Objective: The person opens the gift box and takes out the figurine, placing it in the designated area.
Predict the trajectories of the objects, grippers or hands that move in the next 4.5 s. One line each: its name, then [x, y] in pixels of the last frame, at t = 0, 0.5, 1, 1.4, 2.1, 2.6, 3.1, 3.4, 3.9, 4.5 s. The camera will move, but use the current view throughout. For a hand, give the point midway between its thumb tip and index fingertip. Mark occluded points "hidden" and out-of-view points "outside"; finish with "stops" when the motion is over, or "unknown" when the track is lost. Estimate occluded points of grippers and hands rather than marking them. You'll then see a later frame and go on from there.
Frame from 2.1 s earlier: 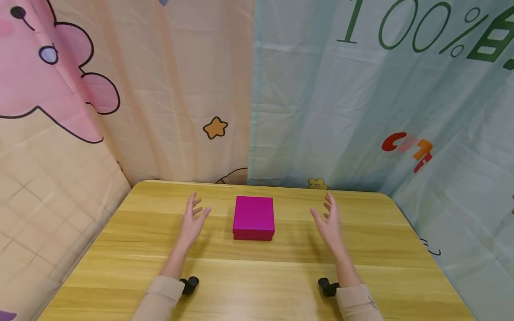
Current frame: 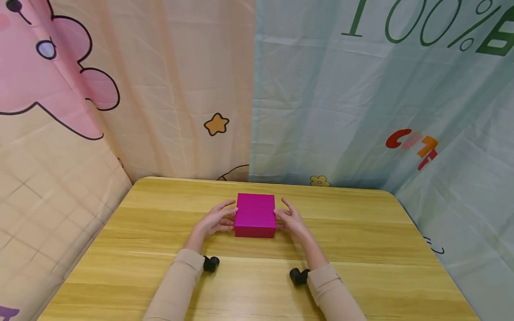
magenta gift box lid: [255, 211] [256, 212] [255, 212] [255, 211] [256, 207] [256, 204] [257, 201] [258, 197] [259, 199] [256, 202]
left hand: [233, 206] [236, 209] [236, 208] [236, 207] [235, 203] [235, 201] [235, 199] [234, 196] [229, 192] [233, 195]
right hand: [276, 205] [274, 207] [271, 208] [272, 207] [273, 204] [274, 200] [277, 197] [280, 192] [281, 192] [276, 197]

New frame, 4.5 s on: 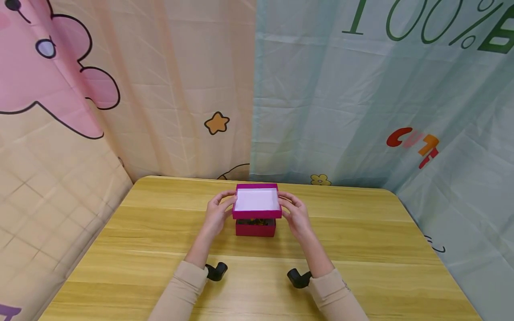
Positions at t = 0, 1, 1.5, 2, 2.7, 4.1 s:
magenta gift box lid: [257, 201] [237, 204] [216, 205] [199, 209] [190, 220] [191, 230]
left hand: [233, 195] [214, 198] [194, 200] [176, 204] [168, 214] [168, 225]
right hand: [276, 196] [257, 201] [235, 202] [217, 205] [207, 217] [207, 226]

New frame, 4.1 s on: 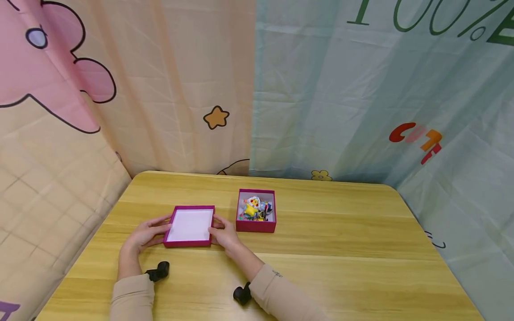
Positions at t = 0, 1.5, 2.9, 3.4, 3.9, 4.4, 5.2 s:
yellow figurine with white hood: [252, 207] [252, 207] [252, 207] [252, 207] [252, 207] [252, 207] [261, 200]
left hand: [168, 221] [161, 212] [231, 199] [236, 202] stops
right hand: [207, 223] [214, 219] [249, 203] [249, 205] [248, 206] [248, 206] [256, 201]

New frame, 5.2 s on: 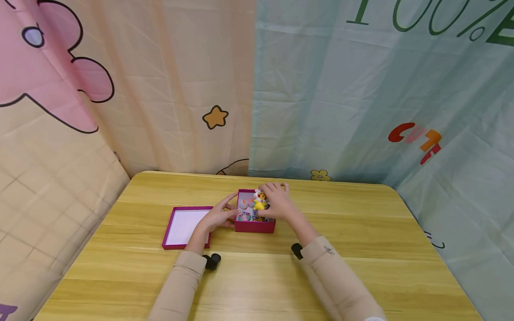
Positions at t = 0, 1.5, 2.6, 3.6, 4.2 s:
yellow figurine with white hood: [260, 201] [294, 208] stops
right hand: [256, 201] [291, 207] [290, 206] [260, 207] [257, 215]

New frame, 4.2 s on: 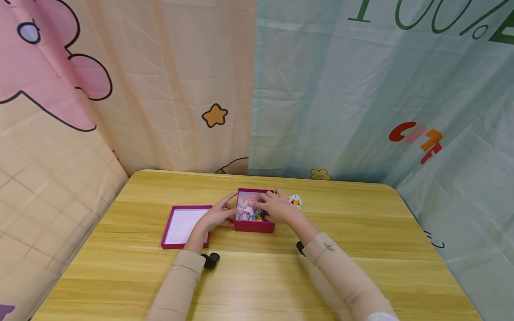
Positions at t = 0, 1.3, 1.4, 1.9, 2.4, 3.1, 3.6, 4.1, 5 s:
yellow and black minion figurine: [260, 217] [260, 216] [260, 216] [257, 216] [256, 212] [282, 196] [302, 196] [312, 205] [311, 210]
right hand: [256, 214] [257, 218] [257, 218] [257, 218] [258, 214] [283, 199] [305, 200] [315, 208] [315, 212]

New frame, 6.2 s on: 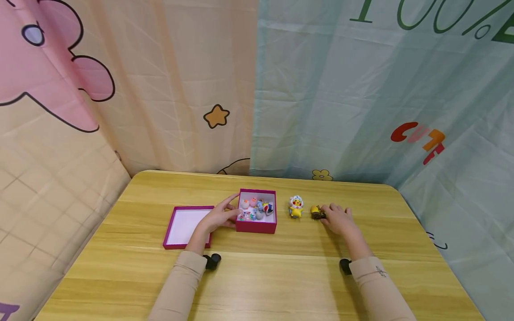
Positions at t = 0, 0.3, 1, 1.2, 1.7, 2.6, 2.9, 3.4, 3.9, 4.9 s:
small blue-gray figurine: [260, 205] [260, 205] [260, 205] [260, 205] [260, 205] [260, 205] [260, 205] [259, 205] [259, 204] [274, 201]
right hand: [321, 217] [322, 210] [277, 198] [266, 201] [258, 206] [256, 206] [256, 205] [260, 202] [260, 204] [276, 202]

